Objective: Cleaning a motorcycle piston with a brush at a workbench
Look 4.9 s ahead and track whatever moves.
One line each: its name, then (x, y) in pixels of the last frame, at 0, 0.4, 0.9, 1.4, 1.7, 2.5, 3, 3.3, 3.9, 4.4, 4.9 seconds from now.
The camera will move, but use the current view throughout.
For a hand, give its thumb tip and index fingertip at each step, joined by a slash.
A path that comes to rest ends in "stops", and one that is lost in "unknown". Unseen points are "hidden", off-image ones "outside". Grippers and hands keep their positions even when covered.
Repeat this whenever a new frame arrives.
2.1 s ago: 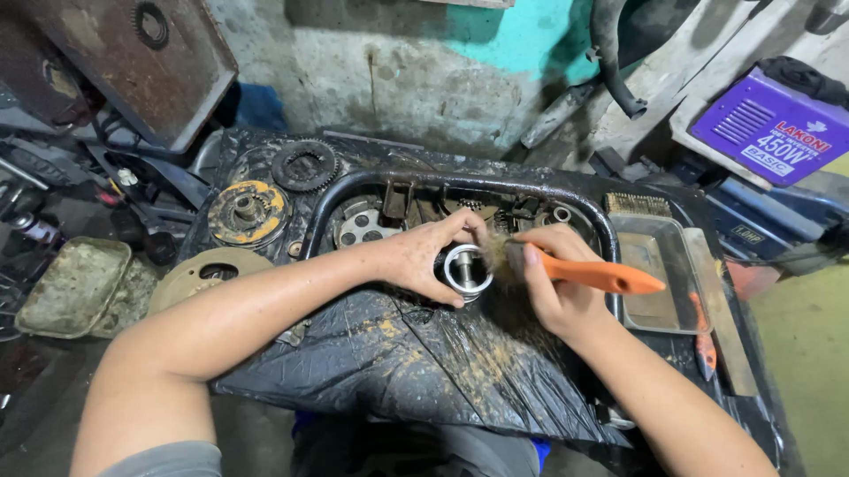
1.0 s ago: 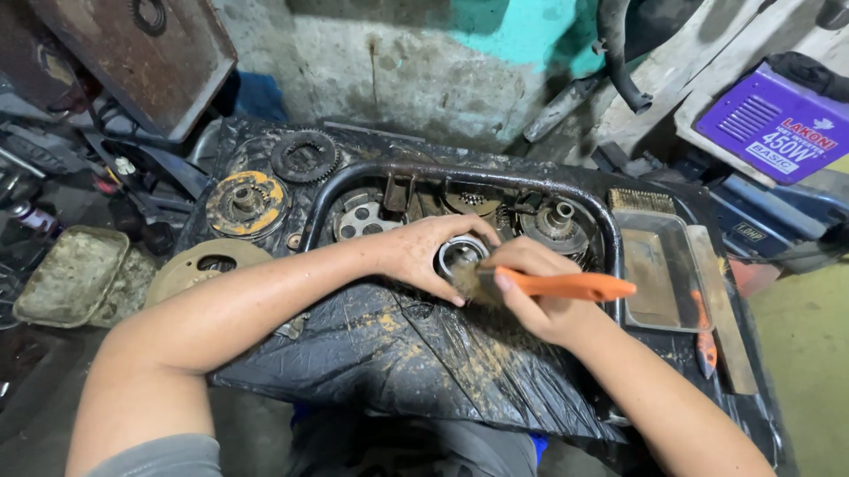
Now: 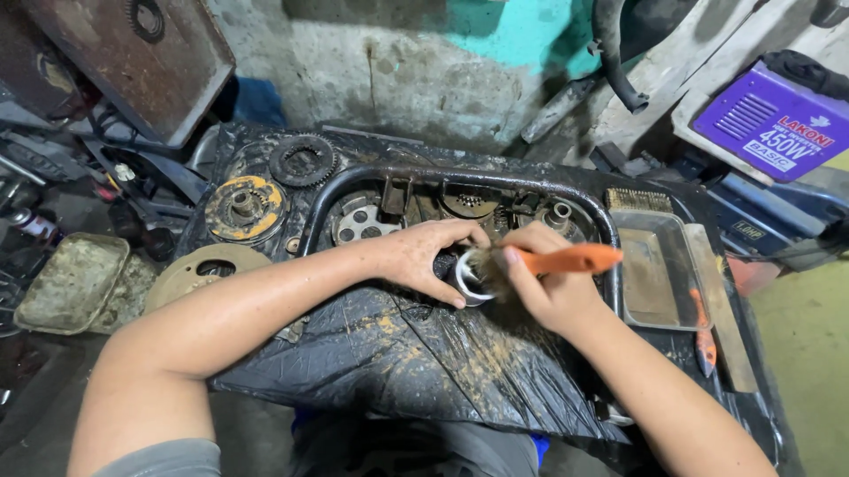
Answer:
silver metal piston: (474, 277) (479, 287) (467, 263) (467, 260) (459, 251) (459, 250) (465, 254) (462, 257) (470, 262) (462, 262) (465, 271)
large orange-handled paintbrush: (541, 262) (543, 265) (543, 265) (552, 247) (526, 264) (529, 276) (548, 245) (543, 267) (546, 241) (526, 280) (533, 255)
left hand: (463, 310)/(490, 252) (464, 315)/(498, 246) (466, 302)/(481, 239) (468, 271)/(492, 221) (454, 224)/(482, 215) (457, 226)/(476, 221) (469, 248)/(479, 228) (470, 270)/(478, 228) (459, 292)/(497, 194) (460, 304)/(500, 220) (455, 298)/(498, 196)
right hand: (506, 254)/(495, 253) (496, 259)/(486, 253) (503, 257)/(491, 254) (515, 232)/(510, 216) (493, 254)/(485, 236) (487, 264)/(479, 251) (518, 232)/(509, 220) (502, 250)/(494, 239) (521, 226)/(513, 224) (485, 275)/(475, 267) (487, 254)/(491, 227)

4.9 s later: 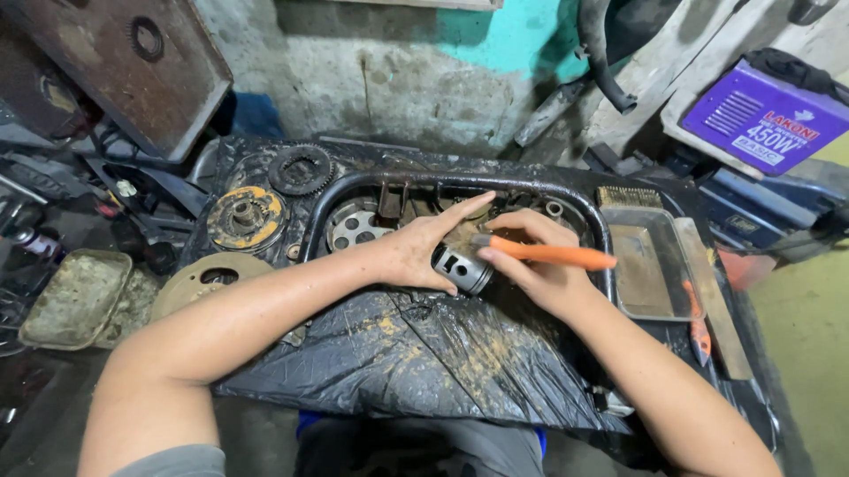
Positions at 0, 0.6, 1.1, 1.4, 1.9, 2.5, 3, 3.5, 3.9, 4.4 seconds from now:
silver metal piston: (463, 269) (456, 267) (460, 267) (460, 269) (461, 268) (458, 271) (465, 278) (466, 286) (464, 290) (470, 279)
large orange-handled paintbrush: (528, 250) (494, 227) (514, 213) (512, 228) (507, 237) (491, 260) (507, 260) (532, 223) (516, 261) (507, 261)
left hand: (454, 295)/(492, 194) (461, 300)/(494, 222) (457, 304)/(489, 190) (460, 305)/(493, 194) (461, 307)/(484, 221) (455, 307)/(470, 248) (454, 305)/(472, 245) (453, 321)/(469, 258) (456, 323)/(461, 273) (464, 306)/(460, 258)
right hand: (483, 251)/(487, 225) (469, 242)/(471, 244) (474, 222)/(488, 232) (473, 248)/(471, 231) (478, 255)/(479, 247) (463, 282)/(454, 269) (471, 273)/(487, 278) (501, 232)/(508, 238) (483, 276)/(479, 282) (476, 270)/(477, 260)

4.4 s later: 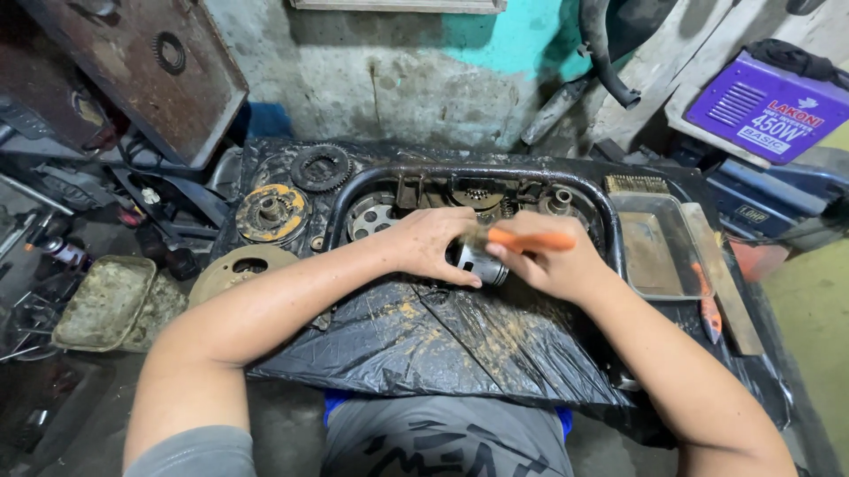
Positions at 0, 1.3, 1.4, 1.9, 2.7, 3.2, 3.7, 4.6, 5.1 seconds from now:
silver metal piston: (483, 262) (479, 268) (479, 269) (478, 274) (476, 271) (477, 277) (476, 283) (476, 281) (478, 287)
large orange-handled paintbrush: (517, 240) (537, 218) (530, 228) (529, 223) (524, 223) (527, 222) (524, 225) (526, 228) (516, 247)
left hand: (478, 288)/(473, 244) (467, 312)/(476, 250) (468, 310)/(475, 254) (464, 304)/(475, 255) (461, 309)/(485, 243) (468, 298)/(498, 227) (462, 301)/(501, 223) (469, 307)/(502, 196) (470, 321)/(519, 218)
right hand: (489, 249)/(489, 241) (508, 224)/(511, 217) (498, 239)/(496, 229) (499, 237)/(499, 232) (498, 236)/(508, 246) (498, 236)/(504, 247) (495, 243)/(499, 249) (493, 246)/(494, 252) (488, 261)/(496, 265)

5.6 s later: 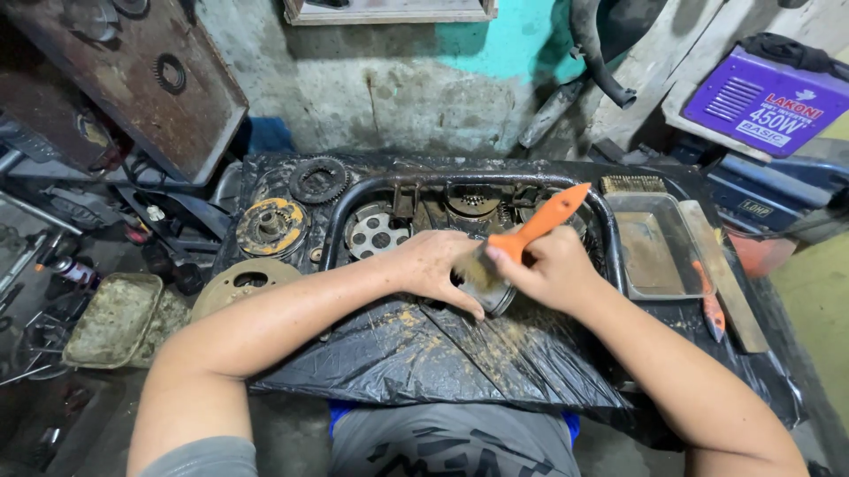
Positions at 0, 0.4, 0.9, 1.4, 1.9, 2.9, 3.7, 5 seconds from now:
silver metal piston: (487, 289) (480, 292) (477, 294) (480, 291) (477, 293) (475, 292) (473, 288) (472, 300)
large orange-handled paintbrush: (523, 236) (523, 251) (547, 233) (539, 227) (534, 250) (490, 261) (502, 260) (520, 236)
left hand: (480, 322)/(481, 267) (470, 332)/(482, 269) (478, 327)/(477, 280) (471, 326)/(470, 272) (477, 320)/(473, 271) (467, 327)/(469, 269) (467, 324)/(474, 270) (472, 338)/(466, 284)
right hand: (499, 258)/(503, 254) (487, 264)/(482, 257) (511, 239)/(511, 239) (510, 231)/(513, 225) (497, 257)/(489, 254) (469, 281)/(471, 267) (482, 285)/(477, 260) (492, 246)/(491, 230)

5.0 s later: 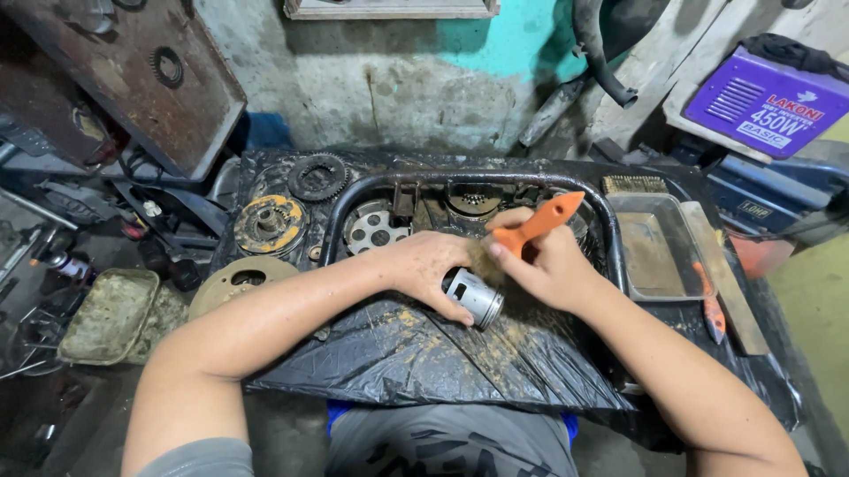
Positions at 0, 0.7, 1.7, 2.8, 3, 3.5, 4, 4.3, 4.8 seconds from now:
large orange-handled paintbrush: (523, 235) (519, 253) (490, 271) (534, 237) (518, 261) (497, 279) (520, 241) (512, 256) (524, 241)
left hand: (473, 337)/(467, 282) (467, 330)/(488, 261) (445, 336)/(467, 277) (470, 325)/(476, 263) (470, 324)/(476, 262) (449, 323)/(472, 264) (454, 326)/(487, 253) (464, 316)/(478, 250) (469, 310)/(506, 214)
right hand: (494, 244)/(493, 228) (491, 265)/(481, 248) (463, 291)/(448, 269) (500, 245)/(494, 230) (487, 275)/(474, 260) (468, 289)/(458, 268) (489, 248)/(485, 229) (478, 276)/(467, 263) (488, 257)/(482, 246)

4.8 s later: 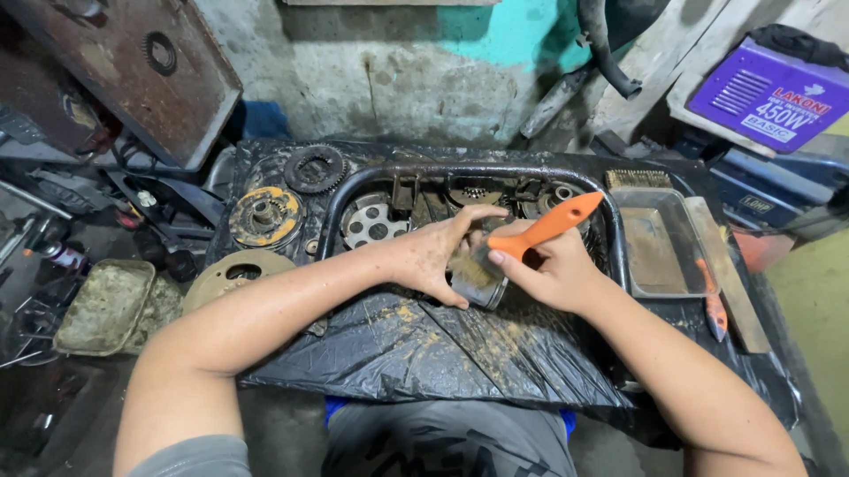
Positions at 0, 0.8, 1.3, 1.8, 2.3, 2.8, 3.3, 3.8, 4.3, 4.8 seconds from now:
silver metal piston: (479, 280) (479, 278) (476, 284) (478, 286) (473, 297) (471, 308) (472, 305) (471, 302) (481, 281) (477, 282)
large orange-handled paintbrush: (525, 238) (522, 245) (497, 278) (520, 238) (522, 272) (514, 266) (517, 252) (528, 246) (547, 242) (550, 239)
left hand: (468, 308)/(507, 210) (469, 316)/(502, 242) (459, 327)/(495, 254) (473, 325)/(475, 278) (458, 323)/(470, 284) (451, 330)/(472, 284) (448, 331)/(462, 281) (458, 333)/(469, 284) (468, 318)/(486, 249) (467, 326)/(478, 257)
right hand: (489, 254)/(483, 243) (498, 260)/(497, 246) (474, 285)/(461, 271) (497, 249)/(503, 242) (492, 290)/(488, 292) (484, 278)/(476, 269) (489, 264)/(483, 260) (498, 260)/(493, 255) (511, 236)/(509, 221) (546, 236)/(501, 199)

